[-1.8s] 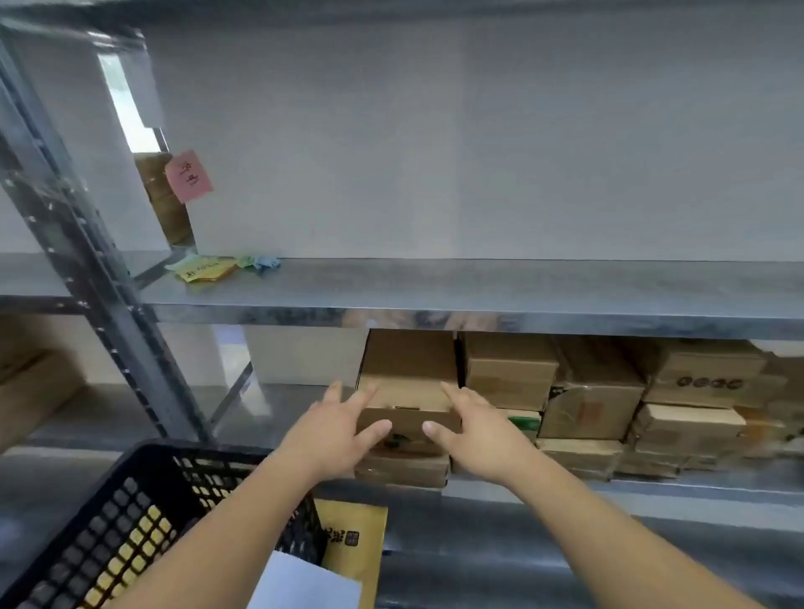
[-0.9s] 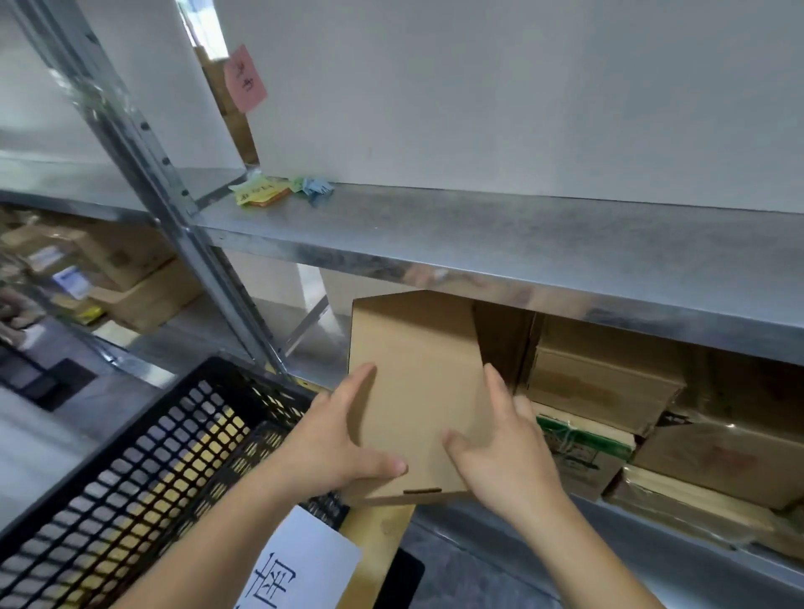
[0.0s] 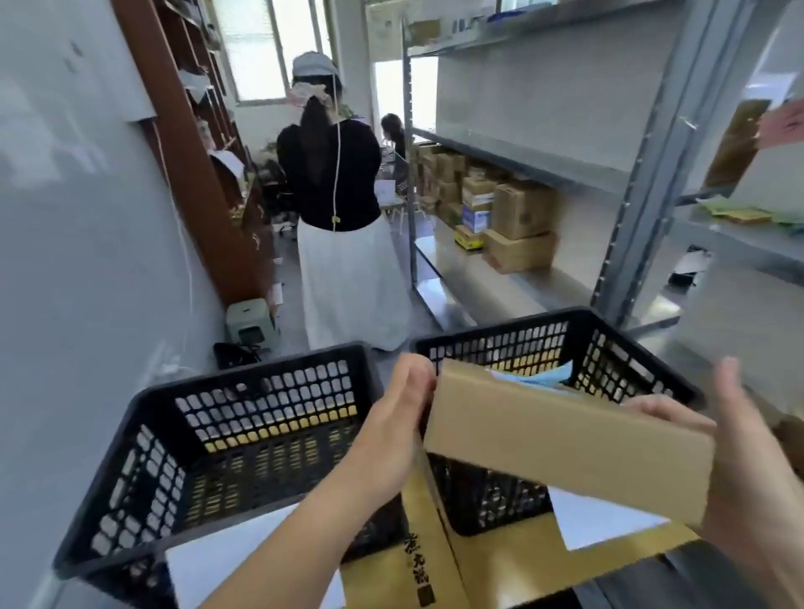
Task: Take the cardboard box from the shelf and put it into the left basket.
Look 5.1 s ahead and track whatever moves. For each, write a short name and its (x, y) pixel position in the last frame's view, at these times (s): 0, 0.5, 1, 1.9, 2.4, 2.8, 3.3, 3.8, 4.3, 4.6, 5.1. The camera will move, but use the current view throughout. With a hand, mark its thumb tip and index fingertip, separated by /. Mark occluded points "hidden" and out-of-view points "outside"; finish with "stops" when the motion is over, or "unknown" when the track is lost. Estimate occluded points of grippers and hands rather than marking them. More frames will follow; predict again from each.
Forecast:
flat cardboard mailer box with blue note: (568, 439) (245, 404) (204, 402) (204, 498) (207, 501) (202, 488) stops
cardboard box with green leaf tape and yellow note: outside outside outside outside outside outside outside outside outside outside (799, 474)
left hand: (424, 410)/(435, 412) (235, 472)/(203, 377) (200, 442)/(166, 388) (192, 542)/(193, 473) (197, 535)/(195, 482) (263, 455)/(265, 413) (497, 435)/(505, 368) (764, 502)/(762, 436) outside outside (797, 454)/outside
right hand: (699, 369)/(600, 386) (276, 489)/(279, 347) (223, 443)/(226, 372) (215, 553)/(214, 477) (227, 538)/(212, 481) (277, 427)/(295, 385) (516, 445)/(543, 394) outside outside outside outside

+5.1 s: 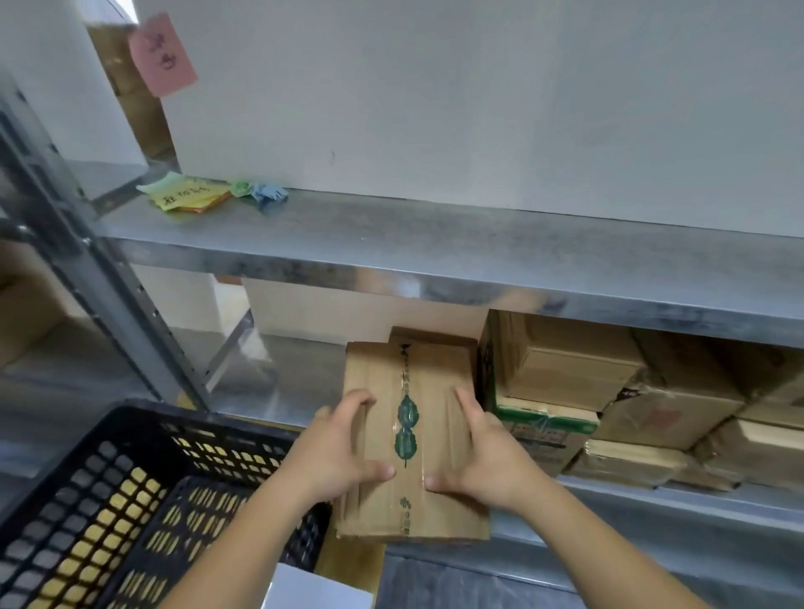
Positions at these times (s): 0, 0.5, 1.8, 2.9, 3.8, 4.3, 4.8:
cardboard box with green leaf tape and yellow note: (408, 439) (439, 508) hidden hidden hidden hidden hidden
left hand: (400, 473)/(375, 392) (458, 544)/(365, 433) unknown
right hand: (418, 489)/(457, 378) (494, 536)/(511, 390) unknown

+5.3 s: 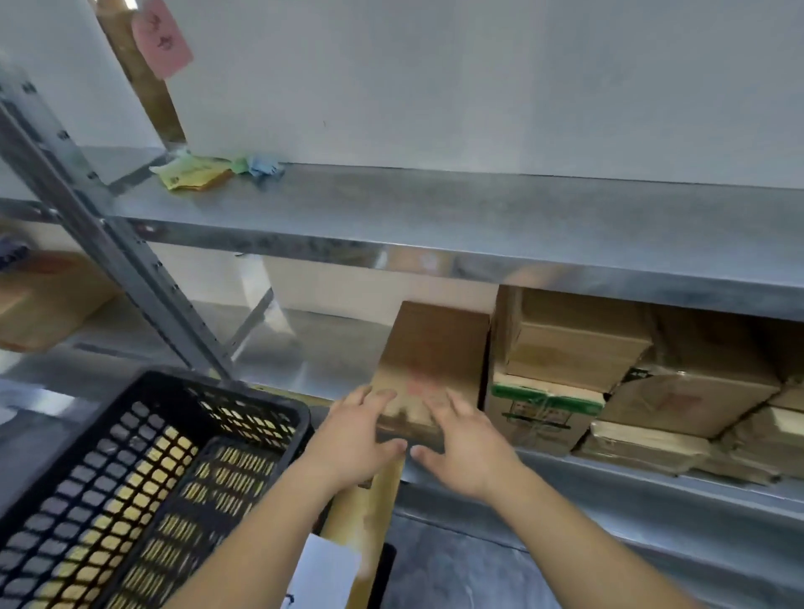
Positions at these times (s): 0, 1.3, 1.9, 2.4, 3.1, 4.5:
cardboard box with red markings and yellow note: (431, 367) (418, 446) (423, 468) outside hidden hidden
left hand: (405, 442)/(393, 388) (406, 453)/(324, 348) outside unknown
right hand: (411, 448)/(422, 389) (442, 453)/(507, 352) (699, 417)/(541, 378) outside unknown

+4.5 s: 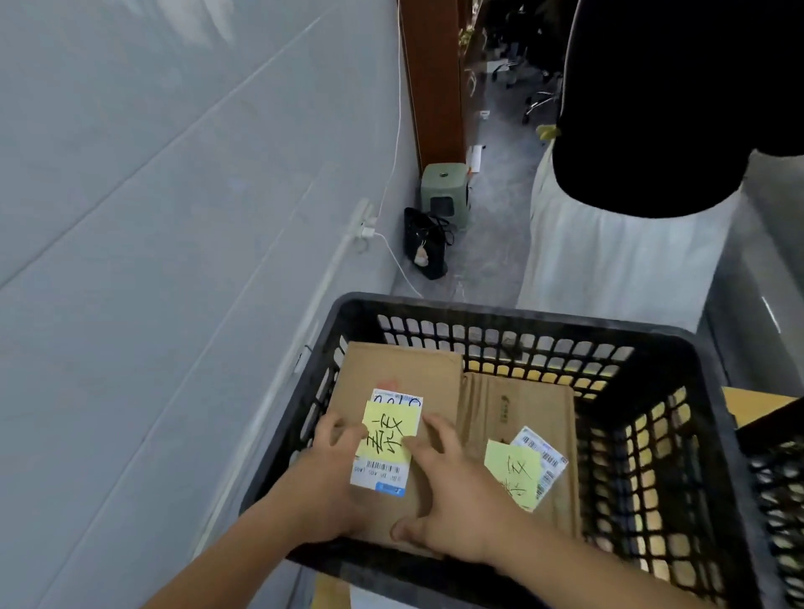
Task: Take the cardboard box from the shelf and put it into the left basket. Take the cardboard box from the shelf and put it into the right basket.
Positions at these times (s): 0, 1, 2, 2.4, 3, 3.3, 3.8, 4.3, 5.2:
cardboard box with red markings and yellow note: (392, 433) (393, 424) (383, 418) stops
left hand: (367, 506)/(365, 425) (357, 481)/(369, 426) (398, 517)/(420, 438) (481, 580)/(497, 456) unknown
right hand: (393, 528)/(406, 425) (398, 502)/(408, 424) (513, 474)/(546, 404) outside/(659, 517) unknown

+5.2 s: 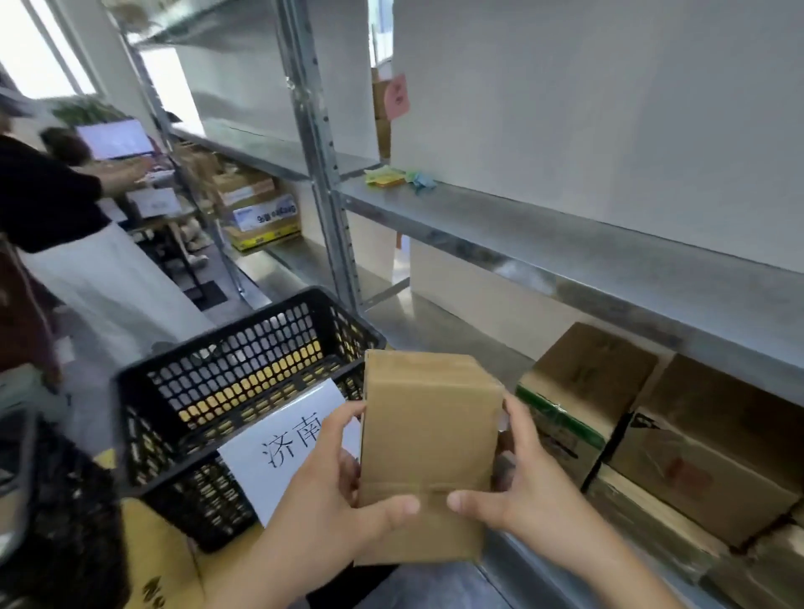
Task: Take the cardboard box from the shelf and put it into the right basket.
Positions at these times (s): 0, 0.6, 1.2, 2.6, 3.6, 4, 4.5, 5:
small plain cardboard box with blue note: (427, 452) (217, 511) outside (202, 427) stops
cardboard box with green tape and blue note: (580, 396) (580, 396) (580, 396) (580, 396) (580, 396) (580, 396) (571, 395) (511, 412)
left hand: (423, 517)/(380, 403) outside/(136, 507) outside (198, 451)/(189, 432) (323, 367)/(323, 337) (453, 408)/(463, 365) (536, 396)/(548, 376) (505, 445)/(507, 356)
right hand: (439, 500)/(483, 380) outside/(236, 485) outside (214, 445)/(207, 416) (342, 363)/(358, 338) (484, 401)/(514, 373) (545, 406)/(565, 394) (510, 449)/(553, 367)

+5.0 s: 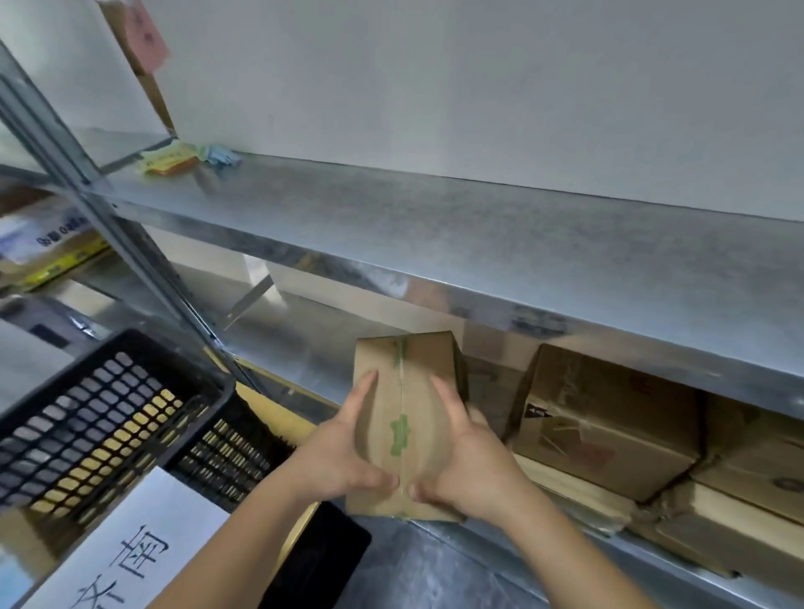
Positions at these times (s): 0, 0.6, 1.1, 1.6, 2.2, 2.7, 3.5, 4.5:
cardboard box with green tape and blue note: (404, 424) (183, 595) outside hidden outside outside outside outside
left hand: (397, 490)/(379, 370) outside/(123, 520) outside unknown
right hand: (403, 496)/(433, 370) (199, 604)/(226, 478) outside outside outside (27, 479)/(10, 426) (54, 513)/(35, 467) (107, 467)/(114, 403)

